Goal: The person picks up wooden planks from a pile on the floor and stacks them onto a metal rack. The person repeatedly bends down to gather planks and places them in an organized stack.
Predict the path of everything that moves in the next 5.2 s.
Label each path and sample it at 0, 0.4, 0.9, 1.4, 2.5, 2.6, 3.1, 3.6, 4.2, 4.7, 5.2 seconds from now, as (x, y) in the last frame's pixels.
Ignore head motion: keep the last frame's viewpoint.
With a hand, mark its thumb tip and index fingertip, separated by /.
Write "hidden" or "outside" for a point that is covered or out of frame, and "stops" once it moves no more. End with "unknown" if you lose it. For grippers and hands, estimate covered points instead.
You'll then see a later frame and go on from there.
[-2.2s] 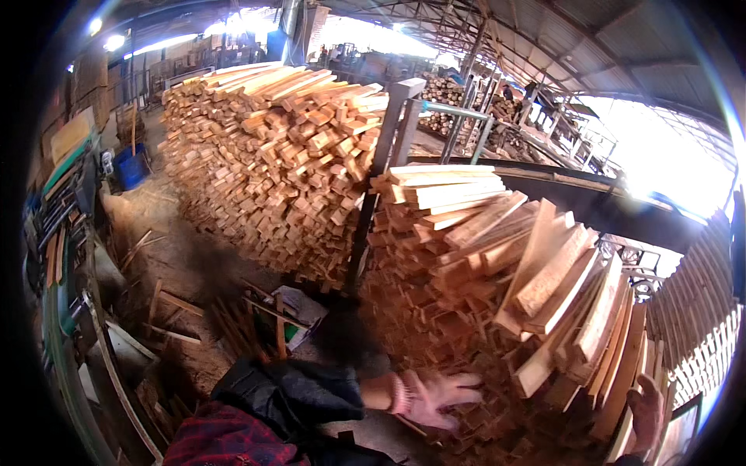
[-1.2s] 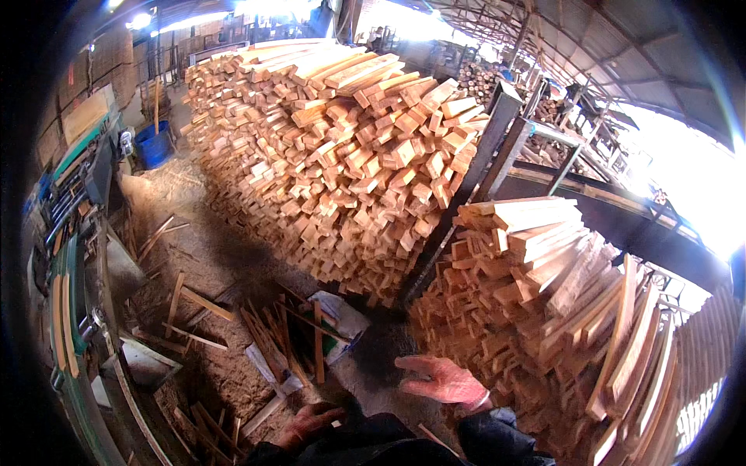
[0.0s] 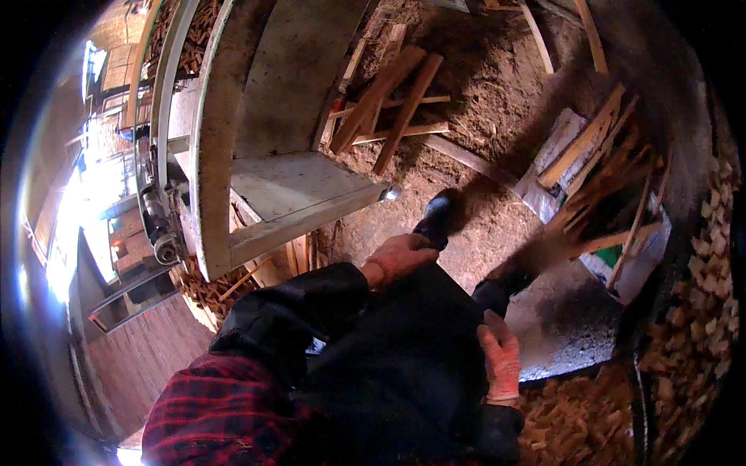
bundle of wooden planks: (379, 93) (379, 93) (384, 77) (468, 116) (504, 128) stops
dark bark-edged plank: (408, 113) (408, 113) (408, 113) (408, 113) (429, 114) (451, 112) (591, 174) hidden hidden hidden hidden
narrow wooden slat: (402, 133) (402, 133) (402, 133) (402, 133) (402, 133) (402, 133) (402, 133) (421, 137) (508, 161) (527, 160) (578, 158)
dark wood strip: hidden hidden hidden hidden hidden hidden hidden (383, 136) (426, 96) (432, 80) (562, 156)
left hand: (437, 255)/(427, 248) (417, 156)/(391, 135) (374, 118)/(354, 105) (457, 136)/(461, 132) (426, 129)/(432, 130) (447, 133)/(450, 134) (497, 164)/(495, 138) (448, 133)/(443, 121) (440, 108)/(417, 82) (438, 101)/(432, 83) (577, 83)/(590, 86)
right hand: (480, 332)/(489, 315) (530, 253)/(531, 243) (537, 205)/(543, 193) (532, 194)/(538, 181) (517, 186)/(522, 175) (514, 183)/(520, 171) (588, 177)/(591, 166) (557, 168)/(560, 156) (529, 164)/(526, 157) (523, 171)/(521, 160) (547, 174)/(551, 152)

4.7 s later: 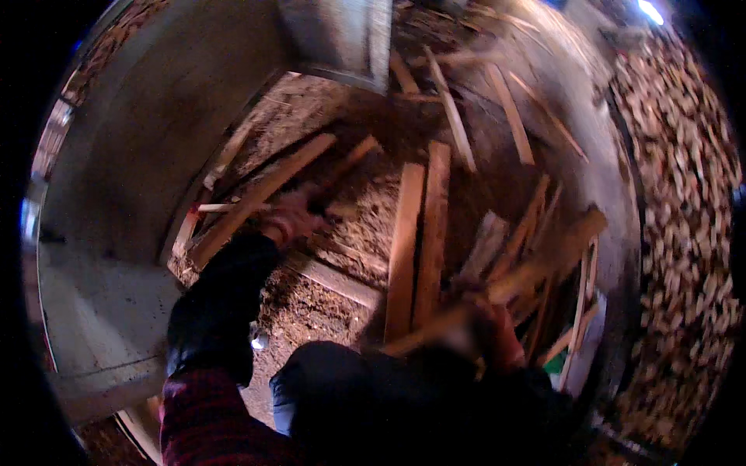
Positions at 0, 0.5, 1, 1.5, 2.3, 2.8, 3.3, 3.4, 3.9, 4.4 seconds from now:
bundle of wooden planks: (418, 245) (418, 245) (418, 245) (418, 245) (418, 245) (416, 258) (426, 248) (427, 254) (420, 263) (411, 278)
narrow wooden slat: (501, 289) (592, 266) (600, 270) hidden hidden hidden hidden hidden hidden hidden
dark wood strip: (321, 186) (535, 268) (560, 296) hidden hidden hidden hidden hidden hidden hidden
flat wooden plank: hidden hidden (326, 210) (344, 223) (399, 254) (399, 254) (444, 221) (443, 215) hidden hidden
long wooden plank: (262, 196) (262, 196) (262, 196) (262, 196) (242, 199) (396, 243) (410, 249) (408, 258) (399, 267) (397, 283)
left hand: (327, 216)/(321, 190) (542, 160)/(552, 162) (533, 282)/(526, 236) (354, 216)/(345, 220) (234, 231)/(222, 214) (386, 257)/(380, 250) (402, 261)/(410, 265) (396, 266)/(413, 270) (394, 284)/(417, 281) (409, 295)/(415, 290)
right hand: (460, 303)/(452, 288) (501, 299)/(499, 268) (590, 314)/(575, 303) (542, 274)/(548, 259) (428, 288)/(435, 278) (439, 270)/(438, 265) (439, 275)/(435, 267) (451, 265)/(439, 257) (451, 264)/(431, 260) (431, 279)/(422, 274)

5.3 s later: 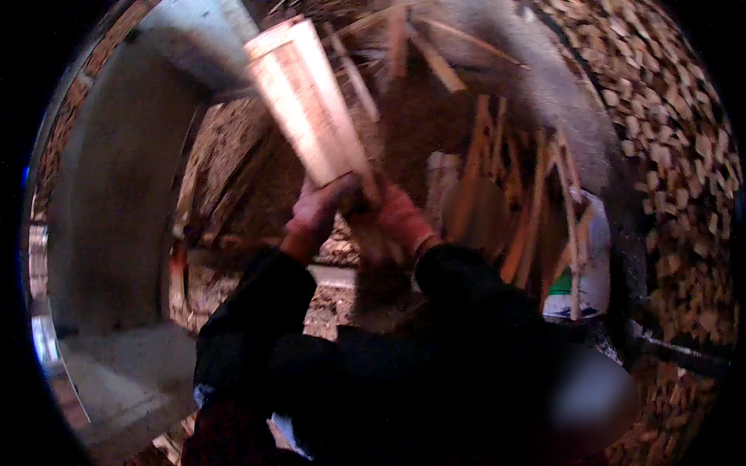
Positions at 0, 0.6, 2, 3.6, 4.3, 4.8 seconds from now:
thin wooden stick: (472, 41) (472, 41) (472, 41) (472, 41) (472, 41) (442, 40)

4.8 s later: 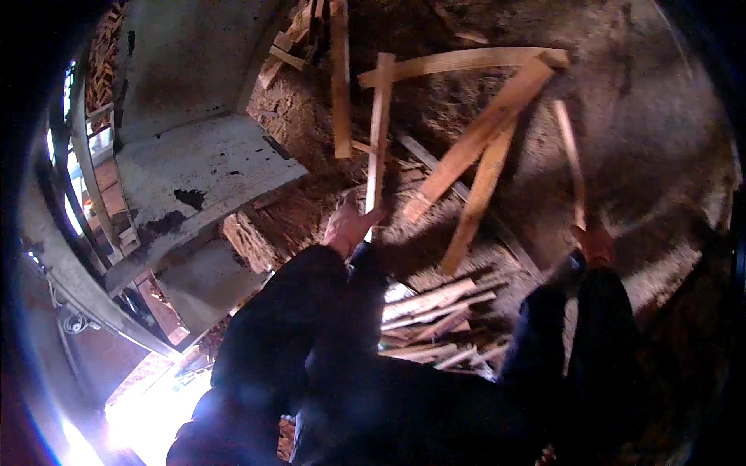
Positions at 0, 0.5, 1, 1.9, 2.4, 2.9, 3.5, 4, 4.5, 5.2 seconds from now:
thin wooden stick: (572, 163) (582, 176) (623, 183) hidden hidden hidden hidden hidden hidden hidden
bundle of pale planks: (378, 146) (409, 155) (469, 150) (467, 166) (467, 166) (467, 166) (457, 165) (466, 204) (490, 243) hidden
light wooden plank: (340, 76) (340, 76) (340, 76) (340, 76) (351, 100) (445, 139) (438, 149) hidden hidden hidden
long pale plank: (464, 59) (464, 59) (464, 59) (464, 59) (464, 59) (451, 60) (455, 151) hidden hidden hidden
left hand: (381, 212)/(355, 194) (411, 185)/(398, 180) (448, 199)/(428, 175) (445, 165)/(424, 140) (368, 139)/(351, 128) (405, 101)/(390, 76) (418, 192)/(404, 171) (450, 241)/(454, 220) (487, 298)/(490, 264) unknown
right hand: (577, 228)/(588, 226) (575, 208)/(586, 205) (614, 190)/(617, 188) unknown

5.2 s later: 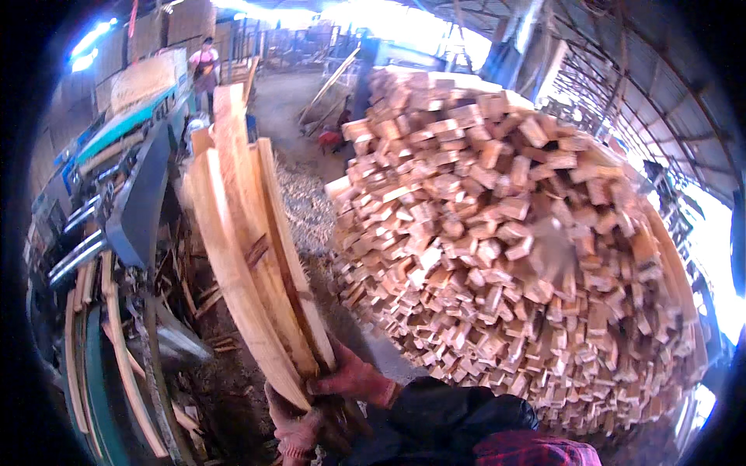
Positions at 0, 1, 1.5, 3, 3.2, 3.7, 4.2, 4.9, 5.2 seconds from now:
left hand: (323, 391)/(276, 370) (538, 337)/(516, 293) (341, 460)/(328, 445) outside outside unknown
right hand: (309, 387)/(302, 332) (630, 173)/(627, 167) (569, 220)/(569, 209) unknown

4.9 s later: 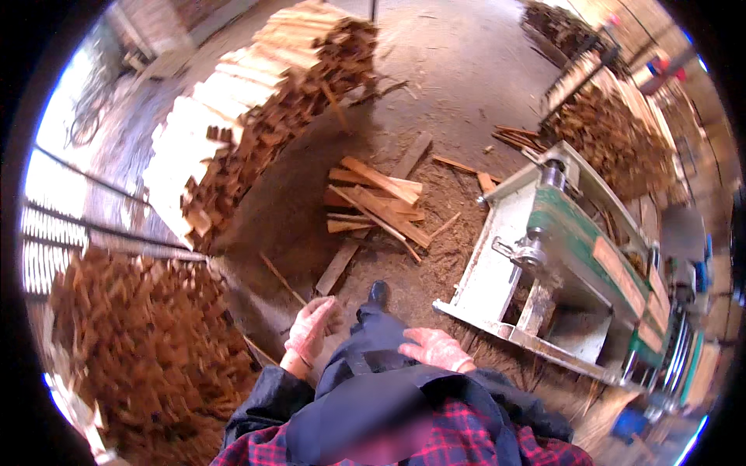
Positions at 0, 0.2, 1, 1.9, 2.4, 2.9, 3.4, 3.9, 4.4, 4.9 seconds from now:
bunch of thin wood sticks: (373, 218) (373, 218) (373, 218) (373, 218) (373, 218) (373, 218) (373, 218) (370, 222) (361, 238) (356, 264)
wide wooden plank: hidden hidden hidden (398, 233) (398, 233) (396, 209) stops
left hand: (331, 306)/(337, 305) (349, 296)/(356, 293) (309, 235)/(313, 234) (306, 266)/(306, 275) (323, 258)/(324, 266) (338, 255)/(340, 263) stops
right hand: (404, 352)/(410, 335) (401, 313)/(408, 299) (328, 289)/(335, 297) (342, 301)/(353, 309) (361, 241)/(370, 247) (379, 208)/(395, 200) (388, 219)/(392, 217) (377, 228)/(394, 221) (366, 243)/(376, 235) (354, 268)/(360, 250)

